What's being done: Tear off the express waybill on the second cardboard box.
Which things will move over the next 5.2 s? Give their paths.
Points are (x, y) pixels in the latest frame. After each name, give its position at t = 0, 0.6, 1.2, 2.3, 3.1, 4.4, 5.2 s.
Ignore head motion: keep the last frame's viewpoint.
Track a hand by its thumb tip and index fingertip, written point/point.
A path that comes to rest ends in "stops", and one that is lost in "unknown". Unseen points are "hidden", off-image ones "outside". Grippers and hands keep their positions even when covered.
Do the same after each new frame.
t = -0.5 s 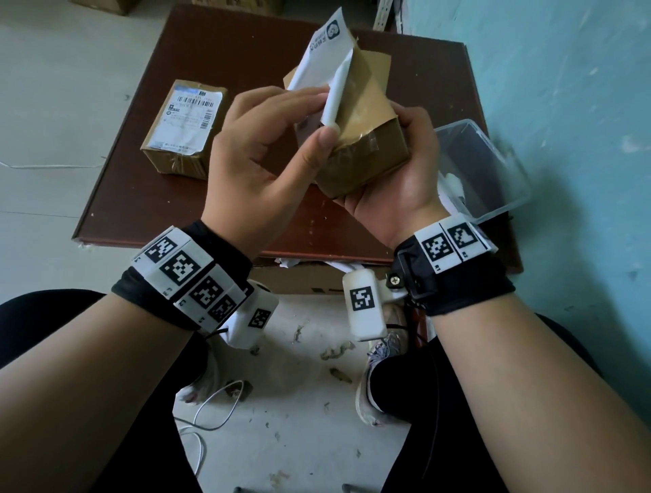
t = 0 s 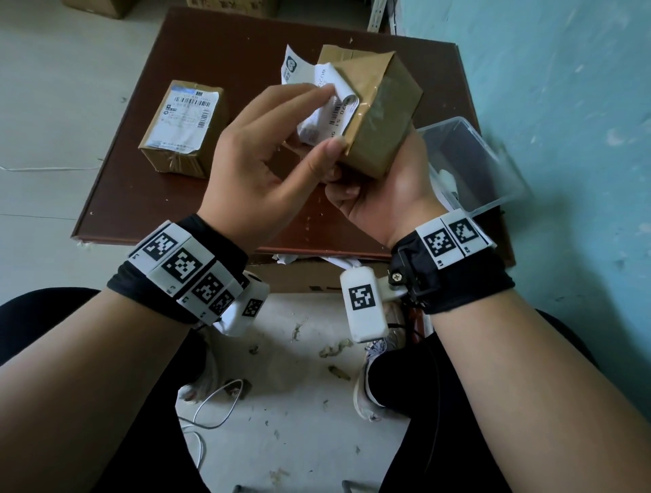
long brown cardboard box: (361, 114) (354, 113) (354, 157) (345, 171) (349, 174) (348, 255) (342, 225)
white express waybill: (319, 98) (315, 108) (329, 134) (325, 150) (329, 154) (324, 241) (314, 218)
left hand: (332, 130)/(321, 93) (310, 119)/(304, 127) (325, 126)/(318, 141) (315, 110)/(322, 132) (315, 112)/(319, 134) (322, 218)/(329, 237) (316, 192)/(304, 217)
right hand: (376, 117)/(333, 134) (381, 121)/(338, 137) (382, 141)/(351, 153) (368, 74)/(326, 108) (387, 82)/(339, 112) (392, 170)/(339, 188) (383, 148)/(335, 173)

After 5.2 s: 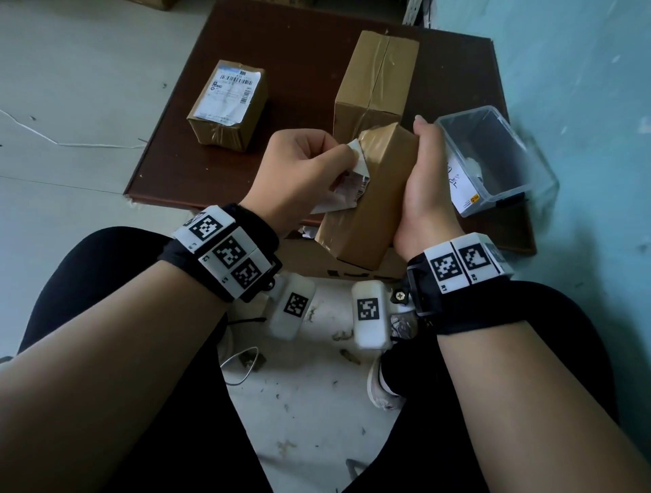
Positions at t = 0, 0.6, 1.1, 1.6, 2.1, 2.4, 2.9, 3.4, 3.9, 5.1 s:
long brown cardboard box: (369, 195) (373, 200) (376, 201) (377, 201) (380, 199) (382, 198) (384, 196) (384, 195) (388, 191) (386, 189)
white express waybill: (347, 181) (349, 188) (352, 189) (352, 189) (353, 188) (354, 186) (353, 183) (351, 180) (368, 161) (358, 168)
left hand: (350, 157)/(338, 178) (349, 162)/(340, 182) (350, 164)/(331, 185) (347, 163)/(334, 185) (345, 163)/(334, 181) (346, 160)/(338, 178) (342, 156)/(330, 176) (335, 153)/(323, 171) (390, 182)/(374, 162) (343, 147)/(342, 170)
right hand: (415, 121)/(366, 146) (423, 131)/(370, 150) (427, 134)/(373, 149) (427, 133)/(375, 147) (428, 133)/(383, 145) (433, 133)/(388, 144) (432, 134)/(397, 143) (428, 134)/(389, 144) (434, 134)/(390, 147) (438, 133)/(397, 146)

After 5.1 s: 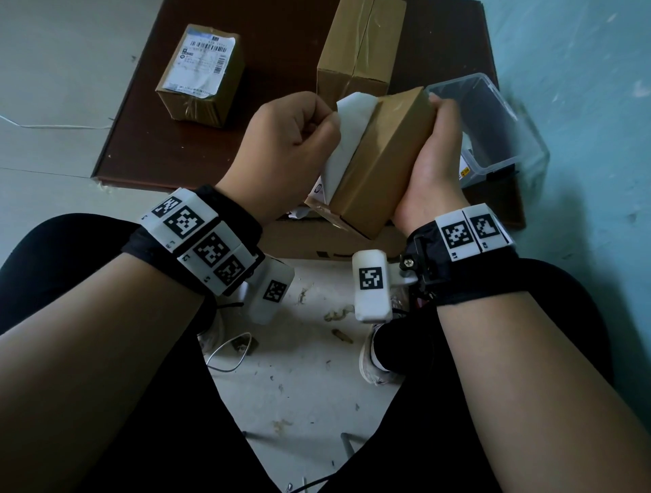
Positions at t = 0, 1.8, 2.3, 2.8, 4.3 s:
long brown cardboard box: (374, 163) hidden (391, 154) (392, 155) (397, 155)
white express waybill: (344, 140) (357, 129) (357, 129) (357, 130) (346, 134)
left hand: (327, 116)/(326, 142) (351, 138)/(326, 154) (349, 136)/(324, 153) (347, 136)/(323, 156) (333, 125)/(321, 146)

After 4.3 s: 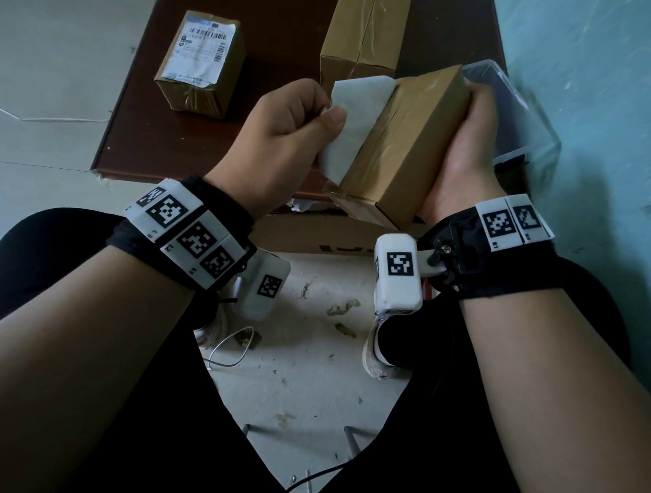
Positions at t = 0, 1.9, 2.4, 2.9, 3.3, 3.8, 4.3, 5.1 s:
long brown cardboard box: (404, 144) hidden hidden (401, 130) (404, 124) (369, 131) (334, 149) (338, 142)
white express waybill: (351, 122) (321, 112) (309, 102) (296, 96) (285, 88) (254, 78) (269, 48) (443, 54)
left hand: (338, 113)/(325, 135) (308, 102)/(314, 99) (293, 91)/(303, 96) (276, 88)/(289, 101) (267, 83)/(280, 89) (228, 74)/(275, 96) (240, 48)/(269, 59) (413, 75)/(383, 84)

